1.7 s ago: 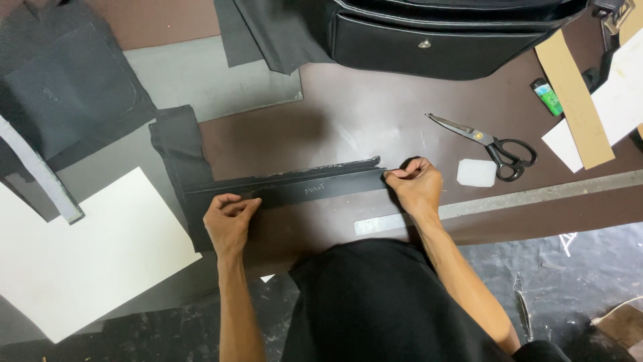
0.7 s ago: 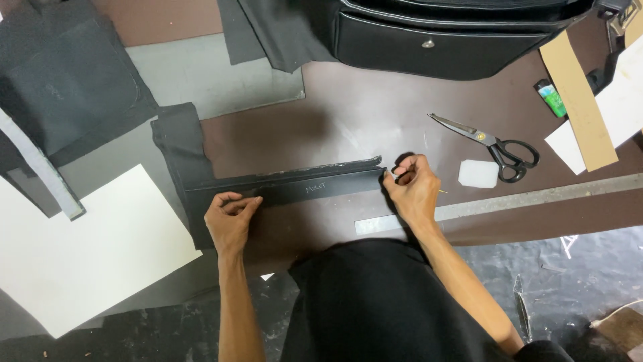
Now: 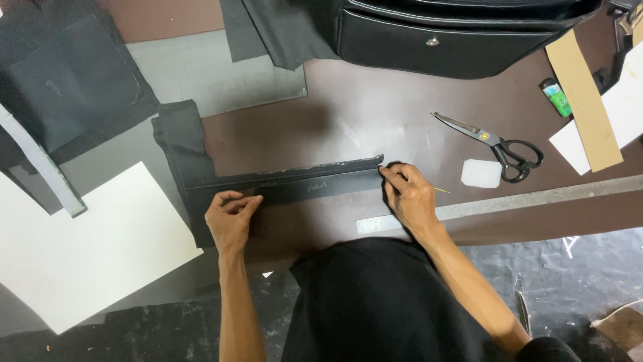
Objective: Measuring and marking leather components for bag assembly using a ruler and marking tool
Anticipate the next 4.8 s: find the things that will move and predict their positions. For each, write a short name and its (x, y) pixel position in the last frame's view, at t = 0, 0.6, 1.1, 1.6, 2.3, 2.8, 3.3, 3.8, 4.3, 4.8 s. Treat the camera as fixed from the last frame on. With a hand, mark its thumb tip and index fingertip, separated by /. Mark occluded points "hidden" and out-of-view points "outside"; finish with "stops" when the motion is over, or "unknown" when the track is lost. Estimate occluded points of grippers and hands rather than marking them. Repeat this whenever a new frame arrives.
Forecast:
right hand: (389, 177)/(379, 174) (387, 177)/(377, 177) (387, 177)/(376, 175) (387, 177)/(376, 175) (378, 173)/(375, 175) (372, 177)/(366, 180) (370, 178)/(362, 178) (365, 181)/(357, 176) (363, 183)/(348, 176) (360, 186)/(344, 177)

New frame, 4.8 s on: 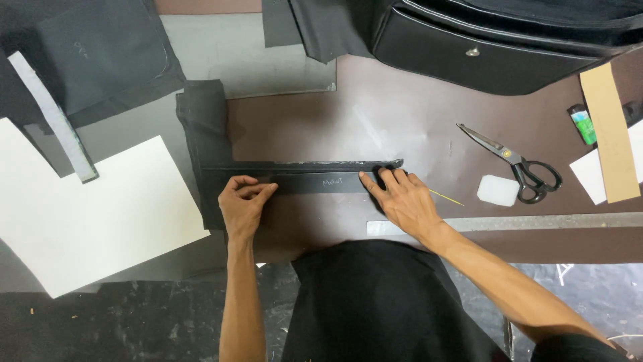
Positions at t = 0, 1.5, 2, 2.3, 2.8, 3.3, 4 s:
right hand: (380, 188)/(364, 177) (368, 190)/(352, 177) (361, 189)/(346, 177) (354, 187)/(339, 176) (340, 188)/(326, 178) (335, 188)/(320, 178) (318, 186)/(303, 179)

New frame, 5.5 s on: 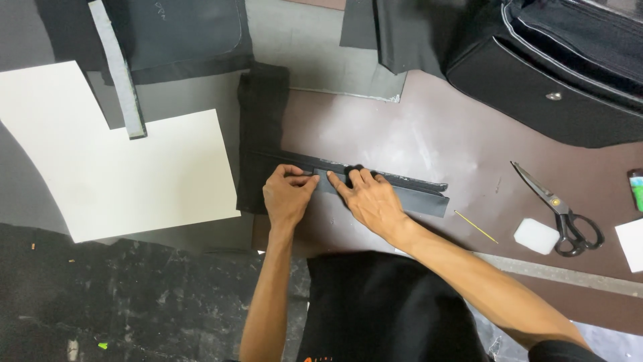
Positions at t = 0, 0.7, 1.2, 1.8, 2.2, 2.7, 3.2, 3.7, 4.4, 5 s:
left hand: (316, 180)/(303, 174) (316, 180)/(302, 174) (314, 181)/(303, 175) (306, 186)/(294, 176) (307, 185)/(301, 171) (331, 196)/(336, 176) (345, 202)/(348, 178) (403, 219)/(415, 198) (422, 223)/(441, 198) (416, 226)/(439, 195)
right hand: (349, 189)/(333, 177) (345, 188)/(324, 173) (346, 188)/(321, 169) (346, 190)/(320, 170) (372, 210)/(356, 196) (361, 214)/(363, 212) (386, 219)/(386, 216) (428, 228)/(425, 224) (452, 234)/(445, 230) (444, 234)/(439, 227)

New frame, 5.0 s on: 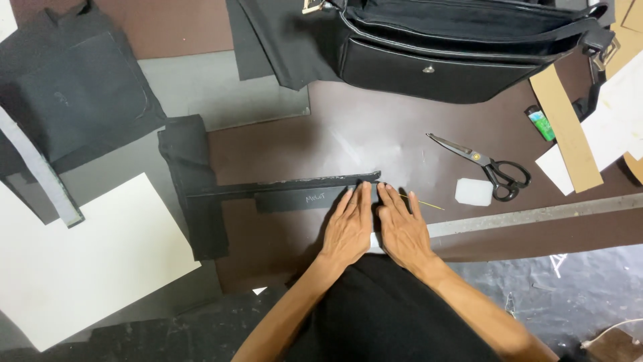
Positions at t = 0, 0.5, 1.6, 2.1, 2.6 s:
left hand: (360, 218)/(368, 183) (343, 221)/(344, 187) (286, 225)/(278, 190) (268, 222)/(259, 194) (279, 228)/(259, 197)
right hand: (387, 216)/(381, 212) (372, 219)/(365, 213) (314, 216)/(315, 214) (285, 218)/(286, 215) (280, 220)/(280, 215)

